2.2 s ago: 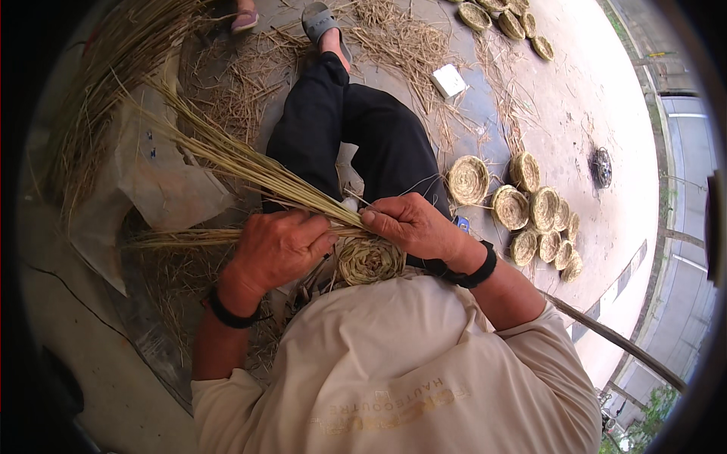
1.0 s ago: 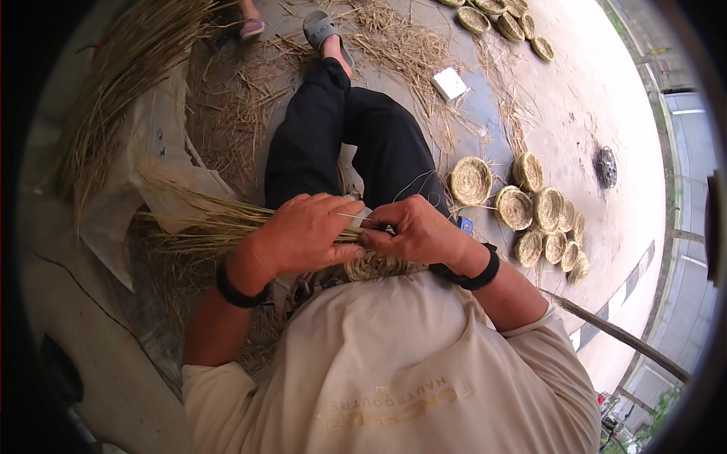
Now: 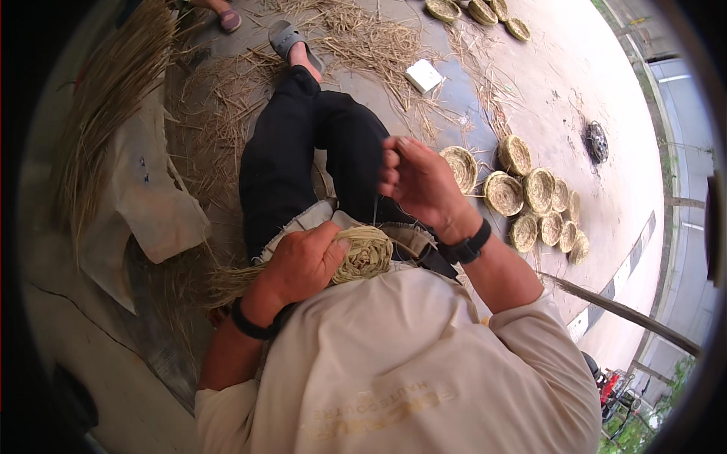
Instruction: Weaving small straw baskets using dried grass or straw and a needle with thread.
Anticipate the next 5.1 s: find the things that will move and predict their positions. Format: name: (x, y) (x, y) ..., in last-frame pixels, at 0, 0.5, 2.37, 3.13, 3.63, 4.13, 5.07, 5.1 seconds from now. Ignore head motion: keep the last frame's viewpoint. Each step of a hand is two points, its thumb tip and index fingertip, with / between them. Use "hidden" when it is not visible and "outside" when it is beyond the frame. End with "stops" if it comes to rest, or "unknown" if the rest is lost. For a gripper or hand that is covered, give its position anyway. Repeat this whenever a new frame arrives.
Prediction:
partly woven coiled straw basket: (363, 253) (352, 247) (275, 207) (314, 255) (318, 243) (179, 266) (324, 269) (324, 270)
long metal needle with thread: (331, 260) (323, 315) (281, 234) (287, 204) (274, 141) (608, 111) (352, 194) (341, 186)
small bunch of dried straw: (241, 280) (229, 290) (203, 305) (194, 279) (192, 279) (124, 338) (201, 292) (201, 293)
left hand: (347, 244)/(334, 243) (339, 250)/(331, 249) (268, 233)/(256, 221) (312, 263)/(297, 256) (304, 261)/(290, 254) (171, 275)/(163, 270) (302, 266)/(307, 230) (303, 266)/(307, 230)
right hand: (402, 140)/(388, 141) (345, 316)/(328, 312) (295, 248)/(300, 248) (303, 225)/(312, 217) (297, 194)/(288, 201) (601, 116)/(594, 108) (359, 225)/(342, 223) (351, 217)/(331, 219)

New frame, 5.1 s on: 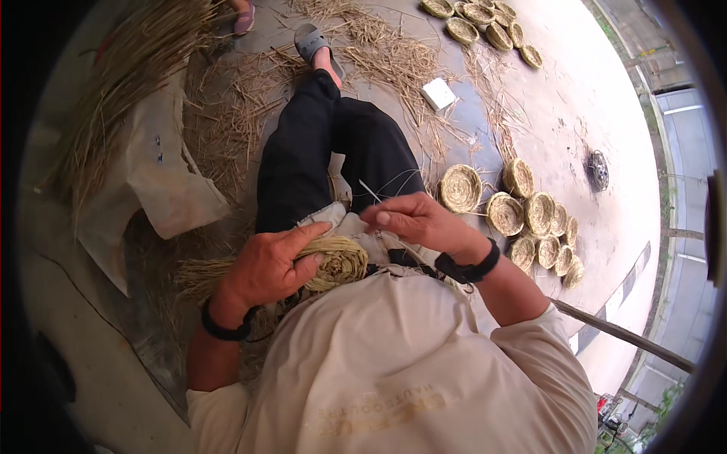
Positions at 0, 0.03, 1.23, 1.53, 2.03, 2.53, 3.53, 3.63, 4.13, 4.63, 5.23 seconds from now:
partly woven coiled straw basket: (337, 262) (337, 263) (340, 263) (338, 261) (340, 268) (355, 261) (329, 240) (329, 238) (218, 226) (186, 222) (318, 271)
long metal needle with thread: (371, 193) (362, 184) (392, 127) (356, 221) (368, 240) hidden hidden (401, 188) (521, 167) (573, 160) (524, 149)
small bunch of dried straw: (210, 274) (210, 275) (211, 275) (207, 276) (212, 285) (218, 294) hidden hidden (148, 313) hidden hidden
left hand: (316, 258)/(324, 223) (317, 257)/(325, 223) (322, 260)/(328, 233) (315, 253)/(321, 238) (309, 266)/(305, 259) (331, 256)/(324, 252) (312, 238)/(309, 237) (312, 240)/(301, 240) (206, 237)/(194, 243) (165, 242)/(174, 239) (293, 273)/(280, 268)
right hand: (376, 223)/(358, 221) (370, 213)/(348, 215) (384, 135)/(389, 152) (362, 233)/(383, 234) (375, 262)/(397, 255) (383, 106)/(368, 112) (361, 259)/(336, 242) (389, 218)/(361, 208) (604, 160)/(567, 130) (568, 170)/(562, 166) (399, 242)/(377, 217)

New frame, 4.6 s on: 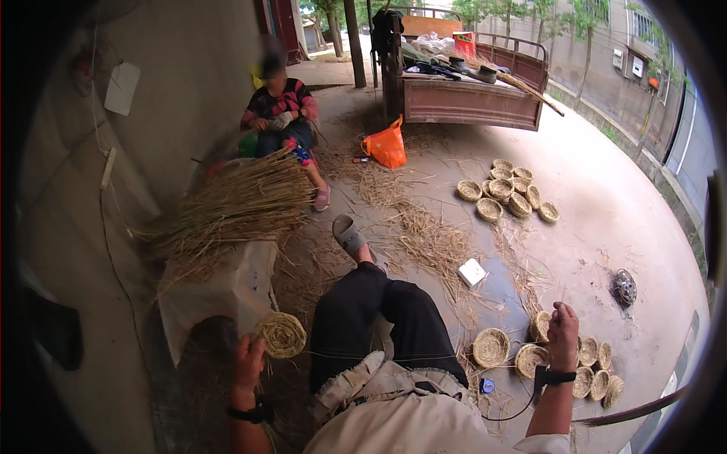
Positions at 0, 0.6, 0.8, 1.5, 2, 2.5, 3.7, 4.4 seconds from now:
partly woven coiled straw basket: (281, 335) (368, 385) (372, 382) (388, 383) (387, 376) (359, 362) (362, 342) (365, 364)
long metal needle with thread: (565, 295) (517, 302) (497, 303) (414, 306) (365, 408) (410, 324) (358, 348) (351, 334)
small bunch of dried straw: hidden hidden hidden (286, 388) (289, 389) hidden hidden (275, 358)
left hand: (261, 340)/(266, 342) (351, 382)/(342, 379) (357, 379)/(351, 376) (369, 380)/(366, 381) (368, 379)/(369, 378) (345, 362)/(338, 367) (350, 353)/(344, 348) (357, 371)/(351, 365)
right hand: (562, 305)/(557, 304) (421, 358)/(409, 344) (391, 366)/(382, 359) (409, 312)/(400, 323) (369, 404)/(363, 402) (430, 342)/(421, 341) (365, 354)/(364, 359) (366, 341)/(372, 338)

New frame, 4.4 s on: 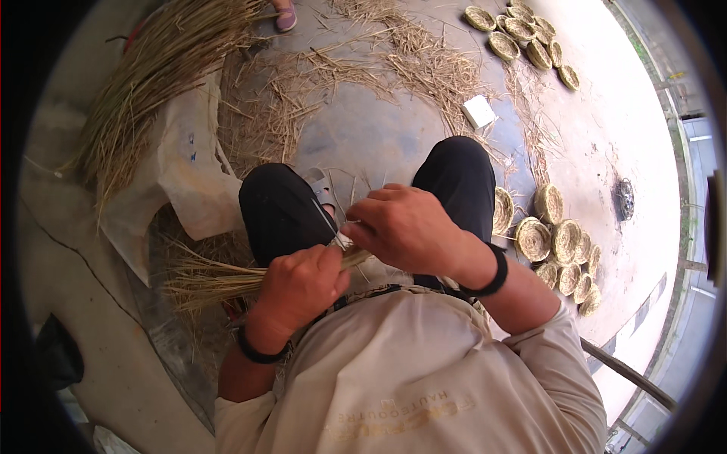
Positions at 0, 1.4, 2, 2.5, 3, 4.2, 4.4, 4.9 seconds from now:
partly woven coiled straw basket: (351, 260) (314, 278) (363, 289) (360, 290) (377, 290) (304, 227) (276, 220) (256, 224)
long metal needle with thread: (326, 217) hidden (435, 183) (342, 249) (385, 240) (571, 153) (545, 171) (449, 230)
small bunch of dried straw: (222, 280) (189, 308) (228, 292) (220, 300) hidden hidden hidden hidden
left hand: (341, 270)/(331, 266) (288, 280)/(286, 260) (342, 279)/(357, 253) (328, 279)/(336, 257) (353, 281)/(343, 281) (284, 229)/(279, 232) (257, 225)/(253, 227) (233, 231)/(229, 230)
right hand: (351, 230)/(359, 221) (497, 166)/(484, 146) (413, 204)/(395, 227) (359, 277)/(375, 266) (391, 274)/(395, 277) (573, 189)/(561, 170) (551, 193)/(540, 176) (547, 191)/(536, 179)

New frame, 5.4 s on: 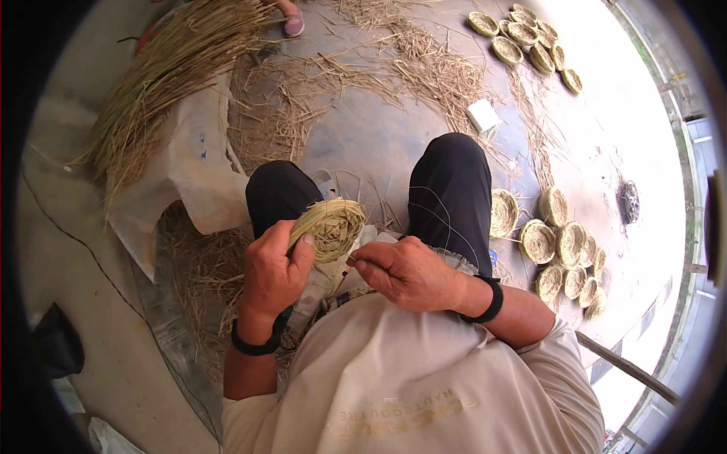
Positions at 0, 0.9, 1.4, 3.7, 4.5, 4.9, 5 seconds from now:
partly woven coiled straw basket: (333, 229) (327, 211) (360, 260) (367, 286) (384, 284) (379, 271) (374, 270)
long metal needle with thread: (342, 278) (341, 241) (341, 219) (351, 245) (454, 161) (344, 354) (350, 351)
small bunch of dried straw: hidden (217, 270) (230, 270) (226, 288) (257, 310) hidden hidden
left hand: (306, 234)/(304, 227) (308, 226)/(299, 216) (357, 267)/(350, 257) (347, 280)/(348, 248) (358, 279)/(360, 269) (352, 276)/(357, 262) (351, 275)/(353, 267)
right hand: (359, 269)/(356, 263) (357, 263)/(359, 268) (348, 233)/(368, 227) (373, 253)/(386, 255) (429, 191)/(414, 203) (361, 345)/(349, 339) (366, 342)/(353, 338)

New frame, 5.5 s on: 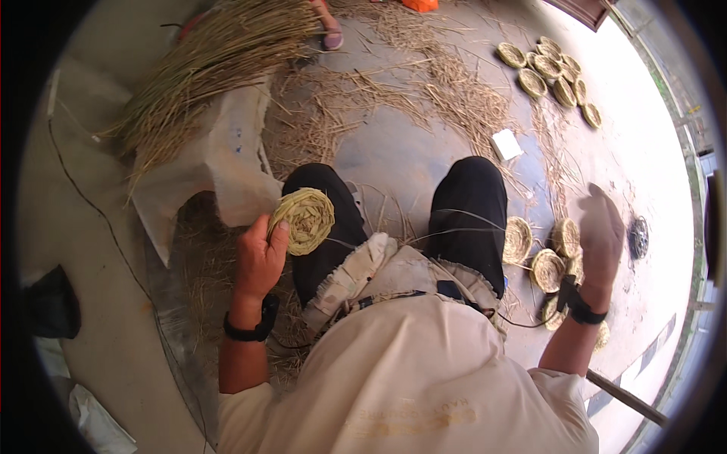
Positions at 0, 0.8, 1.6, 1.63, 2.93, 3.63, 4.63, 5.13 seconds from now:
partly woven coiled straw basket: (304, 220) (363, 239) (354, 220) (355, 221) (366, 247) (379, 283) (395, 292) (412, 292)
long metal needle with thread: (368, 323) (365, 286) (368, 259) (368, 259) hidden hidden (394, 252) (440, 235)
small bunch of dried straw: hidden hidden (246, 286) (246, 286) (233, 270) (244, 293) (257, 288) hidden
left hand: (288, 223)/(286, 225) (342, 245)/(336, 240) (342, 240)/(335, 223) (341, 239)/(333, 222) (341, 265)/(340, 251) (348, 279)/(359, 240) (358, 281)/(367, 262) (387, 280)/(383, 277)
right hand: (595, 201)/(587, 187) (387, 277)/(385, 272) (382, 280)/(382, 277) (382, 282)/(382, 279) (490, 177)/(463, 168) (405, 237)/(383, 209) (403, 285)/(415, 274) (440, 267)/(434, 276)

